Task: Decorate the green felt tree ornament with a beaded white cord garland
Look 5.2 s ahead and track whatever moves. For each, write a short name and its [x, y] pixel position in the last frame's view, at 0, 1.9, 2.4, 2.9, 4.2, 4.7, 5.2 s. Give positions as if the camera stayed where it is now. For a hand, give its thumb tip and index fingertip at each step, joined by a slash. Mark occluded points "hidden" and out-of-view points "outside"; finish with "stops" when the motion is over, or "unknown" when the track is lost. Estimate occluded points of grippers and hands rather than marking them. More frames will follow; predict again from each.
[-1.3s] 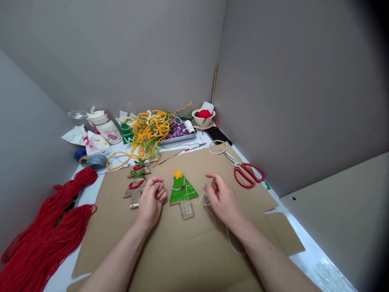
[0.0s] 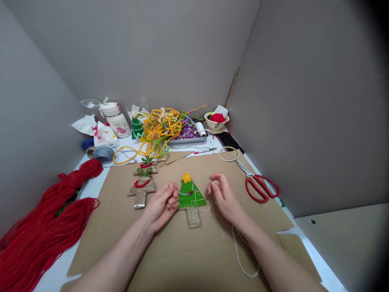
white cord: [233, 235] [221, 214] [221, 210] [218, 204] [216, 203] [217, 202] [219, 203]

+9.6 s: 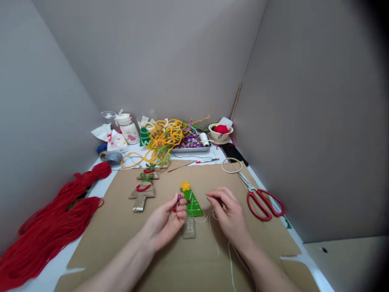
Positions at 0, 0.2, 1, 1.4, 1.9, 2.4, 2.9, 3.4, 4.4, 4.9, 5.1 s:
white cord: [211, 225] [209, 234] [221, 280] [223, 281] [223, 284] [224, 286] [223, 288] [224, 289] [216, 213] stops
handful of small beads: [177, 203] [175, 218] [175, 220] [175, 220] [175, 221] [177, 222] [174, 219] stops
purple bead: [179, 196] [176, 210] [172, 216] [173, 216] [173, 217] [175, 218] [172, 215] stops
left hand: [180, 194]/[181, 193] [175, 212]/[175, 206] [171, 210]/[184, 200] [170, 209]/[184, 200] [170, 209]/[185, 200] [171, 208]/[186, 201] [167, 207]/[182, 198] stops
right hand: [211, 197]/[206, 197] [203, 208]/[197, 207] [193, 221]/[184, 219] [190, 222]/[183, 219] [190, 222]/[182, 220] [189, 222]/[183, 222] [189, 220]/[185, 222] [188, 223]/[184, 224] stops

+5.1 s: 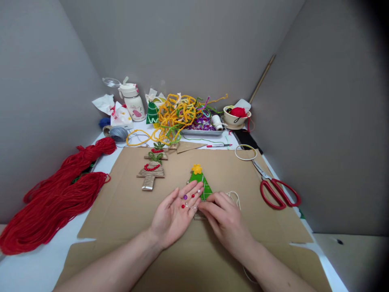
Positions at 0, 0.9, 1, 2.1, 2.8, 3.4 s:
white cord: [235, 197] [234, 198] [235, 198] [262, 284] [292, 265] [266, 183]
handful of small beads: [187, 201] [187, 209] [187, 212] hidden hidden hidden
purple bead: [185, 197] [186, 209] [185, 212] hidden hidden hidden
left hand: [180, 188]/[196, 181] [198, 206]/[202, 200] [200, 210]/[202, 208] [233, 228]/[229, 231] [300, 177]/[289, 180] [236, 179]/[231, 185]
right hand: [204, 208]/[198, 208] [203, 207]/[204, 208] [202, 211]/[206, 207] [230, 218]/[230, 221] [337, 145]/[316, 152] outside/[370, 104]

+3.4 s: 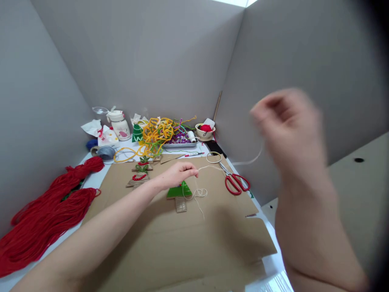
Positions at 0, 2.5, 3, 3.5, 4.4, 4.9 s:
white cord: [210, 169] [260, 139] hidden hidden [196, 222] [195, 217]
left hand: [198, 172]/[198, 178] [184, 183]/[183, 185] [167, 164]/[170, 164] [166, 188]/[170, 181] [168, 203]/[176, 198] [170, 207]/[177, 202]

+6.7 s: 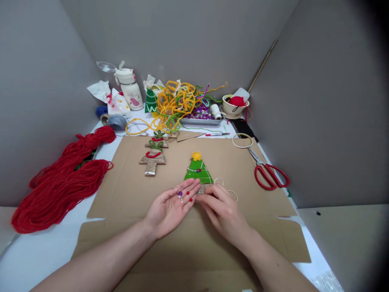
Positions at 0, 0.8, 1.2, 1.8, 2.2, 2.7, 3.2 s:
white cord: [220, 183] [221, 185] [222, 186] [226, 190] [226, 190] [224, 187] [224, 187]
red bead: [191, 200] [196, 198] [199, 201] stops
purple bead: [180, 193] [182, 195] [184, 195] [187, 195] [189, 196] [191, 200] [192, 201]
left hand: [179, 188]/[193, 179] [183, 191]/[195, 181] [185, 192]/[188, 201] [187, 194]/[188, 196] [188, 197]/[191, 195] [191, 201]/[191, 198] [193, 204]/[190, 198]
right hand: [203, 202]/[195, 200] [198, 198]/[199, 201] [201, 202]/[203, 205] [198, 203]/[200, 206] stops

